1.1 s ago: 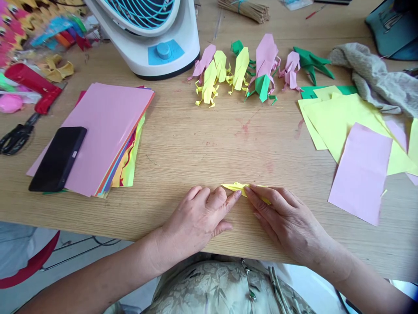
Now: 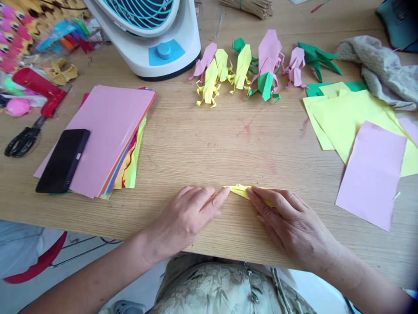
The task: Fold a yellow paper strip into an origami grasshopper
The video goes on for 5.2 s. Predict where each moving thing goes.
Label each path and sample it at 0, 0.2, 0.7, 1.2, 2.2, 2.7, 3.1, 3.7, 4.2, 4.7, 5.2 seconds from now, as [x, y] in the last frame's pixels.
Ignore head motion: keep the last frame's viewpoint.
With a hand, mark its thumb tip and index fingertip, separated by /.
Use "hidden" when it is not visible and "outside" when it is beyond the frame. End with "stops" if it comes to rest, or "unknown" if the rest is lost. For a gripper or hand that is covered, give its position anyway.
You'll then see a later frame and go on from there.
left hand: [218, 210]/[230, 191] [223, 192]/[227, 188] [228, 187]/[225, 190] [228, 184]/[226, 189] [237, 187]/[236, 160] [237, 180]/[235, 152] [238, 180]/[240, 153] [227, 175]/[235, 155] [228, 176]/[234, 154] [242, 183]/[238, 153] unknown

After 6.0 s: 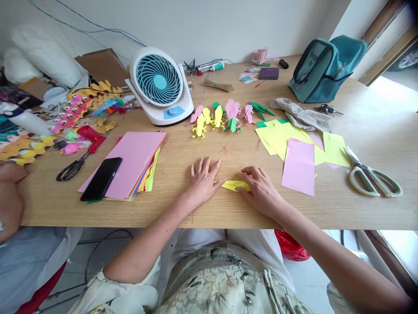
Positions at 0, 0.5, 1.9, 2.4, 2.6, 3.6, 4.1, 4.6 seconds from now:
folded yellow paper: [235, 185] [234, 186] [225, 164] [230, 169] [231, 173] [226, 163] [229, 160] [231, 165]
left hand: [224, 179]/[220, 161] [225, 168]/[220, 148] [232, 165]/[228, 167] [239, 170]/[231, 173] [237, 175]/[227, 177] [232, 161]/[223, 168] [231, 161]/[228, 165] [225, 164]/[232, 163]
right hand: [240, 186]/[236, 177] [239, 190]/[239, 186] [229, 159]/[231, 164] [228, 162]/[235, 165] [229, 160]/[237, 165] [227, 159]/[229, 164] [228, 158]/[233, 162] [236, 161]/[234, 163]

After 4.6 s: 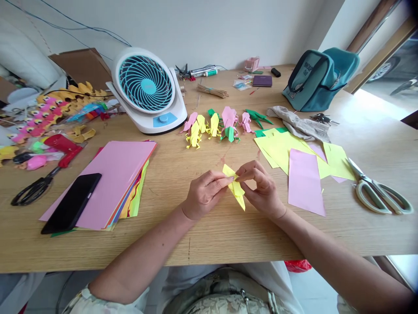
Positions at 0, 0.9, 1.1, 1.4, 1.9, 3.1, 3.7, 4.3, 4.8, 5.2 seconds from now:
folded yellow paper: [235, 187] [229, 178] [230, 178] [229, 180] [230, 184] [227, 178] [230, 185] [227, 180] [223, 175] [226, 176]
left hand: [227, 185]/[235, 183] [233, 183]/[225, 185] [233, 181]/[226, 181] [233, 181]/[224, 183] [236, 185]/[228, 187] [234, 181]/[230, 182] [235, 188]/[234, 187] [232, 182]/[225, 184] [229, 178]/[222, 184] [232, 180]/[226, 185]
right hand: [240, 181]/[238, 184] [232, 182]/[235, 184] [232, 182]/[236, 182] [232, 180]/[235, 180] [232, 179]/[234, 176] [234, 177]/[240, 171] [231, 183]/[239, 184] [228, 183]/[237, 189] [223, 193]/[228, 197] [222, 191]/[229, 196]

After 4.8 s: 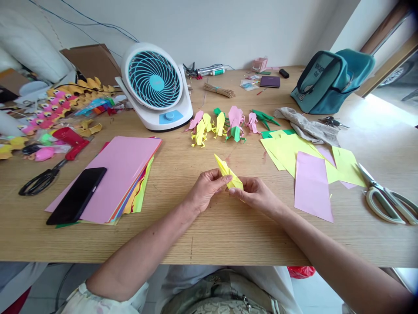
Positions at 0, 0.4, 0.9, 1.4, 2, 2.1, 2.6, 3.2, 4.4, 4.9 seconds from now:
folded yellow paper: [229, 174] [232, 176] [230, 175] [241, 184] [241, 183] [240, 184] [243, 183] [243, 179] [247, 176] [251, 173]
left hand: [236, 177]/[227, 184] [239, 179]/[231, 184] [234, 175]/[227, 181] [239, 179]/[236, 193] [238, 181]/[232, 190] [237, 181]/[229, 190] [237, 181]/[225, 191] [243, 193]/[236, 199] [247, 191]/[237, 202] [248, 189]/[245, 199]
right hand: [228, 192]/[233, 197] [228, 190]/[234, 196] [228, 198]/[240, 200] [240, 176]/[242, 181] [238, 180]/[239, 182] [238, 180]/[239, 181] [242, 175]/[242, 180] [239, 178]/[240, 181] [247, 169]/[247, 175] [252, 166]/[251, 168]

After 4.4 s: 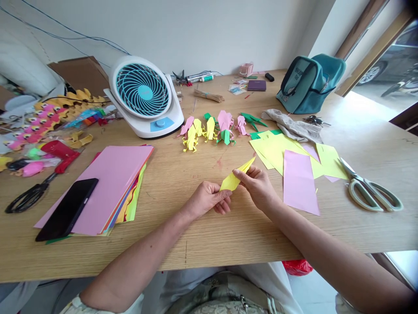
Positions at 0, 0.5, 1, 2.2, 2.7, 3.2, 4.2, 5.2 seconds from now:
folded yellow paper: [236, 177] [239, 174] [250, 167] [226, 188] [224, 183] [223, 182] [215, 179] [221, 184]
left hand: [235, 191]/[228, 203] [236, 190]/[236, 199] [238, 195]/[237, 203] [232, 186]/[227, 185] [230, 184]/[222, 186] [226, 184]/[220, 186] [220, 176]/[214, 175] [228, 185]/[225, 180]
right hand: [235, 171]/[236, 176] [239, 167]/[240, 170] [251, 158]/[252, 161] [227, 180]/[227, 182] [226, 181]/[232, 180] [229, 177]/[233, 177] [222, 184]/[223, 186] [228, 178]/[232, 176]

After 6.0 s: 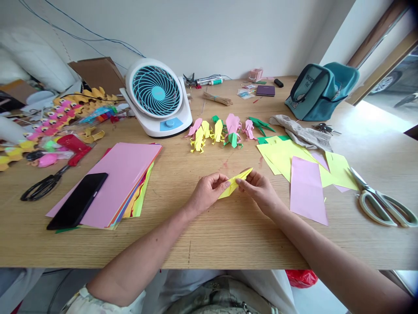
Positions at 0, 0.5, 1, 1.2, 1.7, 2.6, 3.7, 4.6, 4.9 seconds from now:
left hand: [233, 182]/[230, 186] [232, 184]/[228, 186] [235, 185]/[234, 185] [236, 185]/[235, 183] [237, 185]/[234, 186] [236, 185]/[232, 185] [238, 193]/[233, 189] [232, 186]/[234, 186] [231, 186]/[234, 181]
right hand: [237, 180]/[239, 181] [236, 179]/[243, 178] [234, 183]/[239, 183] [234, 183]/[237, 184] [236, 182]/[241, 184] [235, 183]/[240, 182] [235, 183]/[240, 181] [237, 179]/[244, 175] [241, 177]/[246, 165]

